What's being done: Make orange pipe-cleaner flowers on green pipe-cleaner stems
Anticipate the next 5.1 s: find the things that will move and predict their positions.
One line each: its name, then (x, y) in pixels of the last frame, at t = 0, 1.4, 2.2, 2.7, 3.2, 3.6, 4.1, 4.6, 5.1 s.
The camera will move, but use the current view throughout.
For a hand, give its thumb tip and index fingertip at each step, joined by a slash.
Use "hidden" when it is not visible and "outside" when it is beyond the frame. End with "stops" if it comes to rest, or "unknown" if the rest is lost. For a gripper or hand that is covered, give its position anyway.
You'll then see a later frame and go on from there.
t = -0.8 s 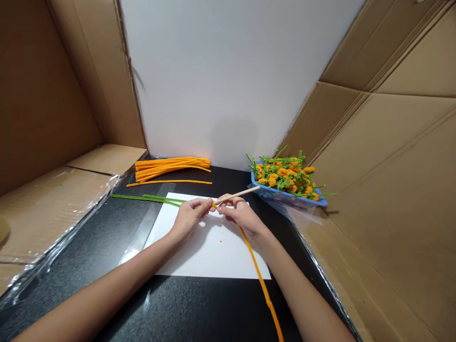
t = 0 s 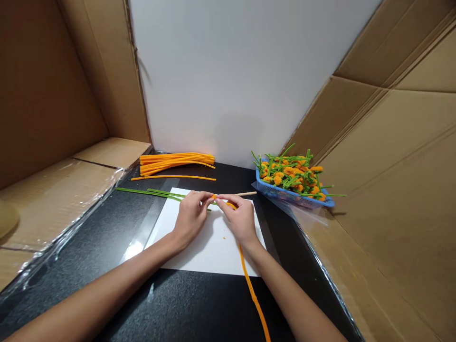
wooden stick: (228, 196) (240, 197) (235, 193) (234, 195) (232, 194) (228, 192) (230, 190) (233, 188) (242, 252)
long orange pipe cleaner: (247, 274) (260, 275) (254, 276) (252, 276) (253, 271) (253, 274) (257, 273) (267, 271) (273, 275)
left hand: (214, 199)/(216, 198) (223, 197)/(209, 212) (215, 193)/(208, 211) (217, 202)/(211, 203) (212, 197)/(207, 201) (211, 198)/(206, 204) (212, 195)/(208, 206) (218, 205)/(209, 209) (222, 235)/(204, 239)
right hand: (217, 199)/(215, 198) (219, 206)/(220, 203) (219, 203)/(217, 198) (220, 199)/(221, 198) (219, 198)/(218, 198) (218, 198)/(218, 199) (216, 199)/(215, 201) (221, 204)/(217, 199) (222, 224)/(226, 230)

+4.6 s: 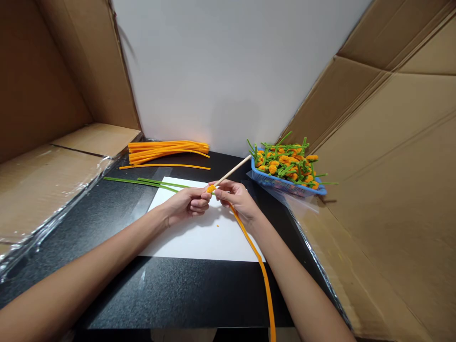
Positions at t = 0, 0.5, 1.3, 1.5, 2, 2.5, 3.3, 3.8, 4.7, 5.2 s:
wooden stick: (227, 176) (235, 239) (230, 180) (230, 221) (222, 180) (220, 209) (225, 205) (219, 181) (217, 183) (225, 217)
long orange pipe cleaner: (259, 256) (264, 260) (263, 249) (261, 247) (259, 244) (259, 243) (259, 240) (252, 237) (255, 234) (260, 224)
left hand: (211, 193)/(202, 198) (215, 222)/(196, 227) (208, 180)/(195, 194) (211, 206)/(193, 212) (202, 177)/(194, 190) (206, 198)/(193, 206) (207, 195)/(190, 203) (200, 177)/(193, 188) (199, 179)/(192, 188) (209, 204)/(195, 211)
right hand: (214, 192)/(210, 187) (215, 212)/(220, 218) (216, 197)/(212, 210) (223, 190)/(230, 204) (213, 201)/(208, 212) (219, 196)/(222, 206) (225, 193)/(230, 203) (211, 196)/(206, 204) (213, 197)/(213, 208) (224, 195)/(229, 206)

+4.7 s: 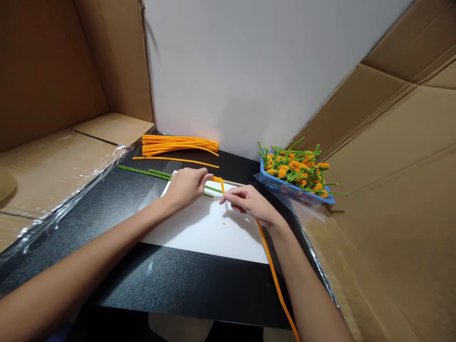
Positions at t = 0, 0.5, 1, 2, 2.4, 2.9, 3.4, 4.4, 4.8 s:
wooden stick: (227, 181) (233, 215) (234, 184) (237, 181) (239, 211) (233, 182) (243, 197) (241, 183) (234, 197)
long orange pipe cleaner: (262, 235) (268, 225) (258, 225) (261, 221) (261, 218) (246, 207) (236, 196) (234, 183) (228, 194)
left hand: (210, 175)/(202, 184) (218, 201)/(203, 207) (216, 176)/(202, 188) (219, 180)/(206, 191) (218, 200)/(203, 204) (212, 175)/(201, 187) (223, 192)/(208, 200) (219, 179)/(204, 188) (214, 188)/(202, 195)
right hand: (224, 194)/(222, 205) (234, 193)/(237, 205) (226, 196)/(224, 204) (233, 190)/(230, 197) (235, 197)/(235, 202) (227, 193)/(224, 196) (236, 198)/(236, 202) (234, 192)/(232, 198) (243, 190)/(240, 199)

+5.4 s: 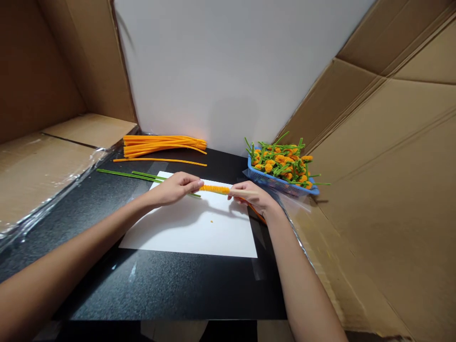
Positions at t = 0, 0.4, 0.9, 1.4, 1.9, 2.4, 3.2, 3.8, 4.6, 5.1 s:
wooden stick: (227, 192) (216, 184) (229, 215) (213, 177) (231, 201) (219, 178) (218, 179) (216, 186) (222, 201) (218, 181)
long orange pipe cleaner: (219, 190) (212, 183) (221, 210) (210, 176) (217, 197) (211, 177) (211, 177) (210, 184) (217, 200) (211, 180)
left hand: (205, 184)/(189, 193) (195, 178)/(187, 188) (206, 194)/(191, 202) (189, 171)/(183, 180) (201, 187)/(186, 195) (192, 173)/(180, 182) (191, 171)/(181, 181) (192, 177)/(182, 186) (199, 193)/(182, 199) (192, 176)/(183, 185)
right hand: (224, 191)/(228, 200) (229, 185)/(232, 196) (227, 192)/(227, 193) (234, 182)/(235, 174) (227, 192)/(231, 199) (229, 187)/(225, 194) (224, 195)/(223, 201) (226, 186)/(224, 194) (234, 187)/(233, 187) (228, 192)/(228, 188)

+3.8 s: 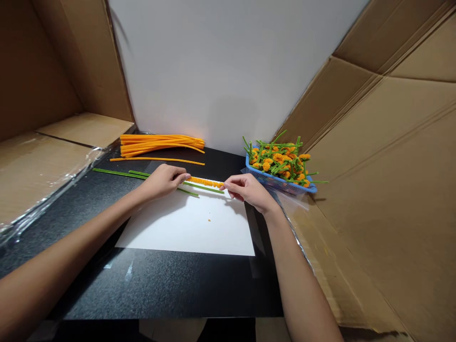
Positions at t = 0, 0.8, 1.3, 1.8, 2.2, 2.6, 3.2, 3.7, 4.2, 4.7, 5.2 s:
wooden stick: (214, 184) (219, 200) (215, 179) (218, 196) (214, 183) (218, 179) (212, 174) (209, 172) (211, 171) (210, 174) (210, 174)
long orange pipe cleaner: (207, 182) (214, 199) (208, 178) (212, 195) (209, 183) (215, 179) (210, 174) stops
left hand: (189, 176)/(179, 185) (196, 192)/(180, 198) (189, 174)/(180, 183) (195, 191)/(181, 197) (191, 179)/(182, 188) (196, 181)/(183, 188) (191, 175)/(183, 185) (190, 168)/(181, 184) (191, 169)/(181, 186) stops
right hand: (223, 185)/(221, 193) (231, 185)/(231, 186) (225, 191)/(225, 187) (230, 189)/(234, 189) (230, 185)/(229, 183) (231, 188)/(233, 185) (228, 180)/(225, 178) (229, 177)/(224, 178) (234, 167)/(231, 166) (233, 168)/(230, 169) (227, 169)/(225, 171)

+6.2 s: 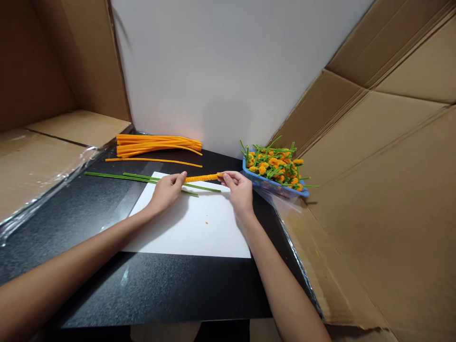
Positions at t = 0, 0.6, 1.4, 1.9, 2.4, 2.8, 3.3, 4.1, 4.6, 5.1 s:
wooden stick: (205, 178) (207, 179) (202, 179) (198, 177) (198, 178) (198, 182) (189, 182) (197, 183) stops
long orange pipe cleaner: (204, 178) (206, 179) (201, 179) (196, 177) (198, 178) (198, 182) (189, 182) (197, 183) stops
left hand: (187, 173)/(176, 188) (194, 173)/(172, 183) (184, 169)/(172, 184) (182, 166)/(170, 181) (185, 167)/(168, 177) (188, 171)/(169, 180) (180, 170)/(161, 180) (181, 177)/(185, 175) (182, 180)/(181, 182) (180, 180)/(178, 184)
right hand: (224, 173)/(221, 173) (225, 182)/(224, 183) (223, 178)/(221, 181) (217, 178)/(217, 180) (214, 187)/(213, 177) (215, 190)/(214, 193) (206, 192)/(207, 195) (213, 193)/(214, 204) (215, 191)/(216, 199) (213, 192)/(211, 194)

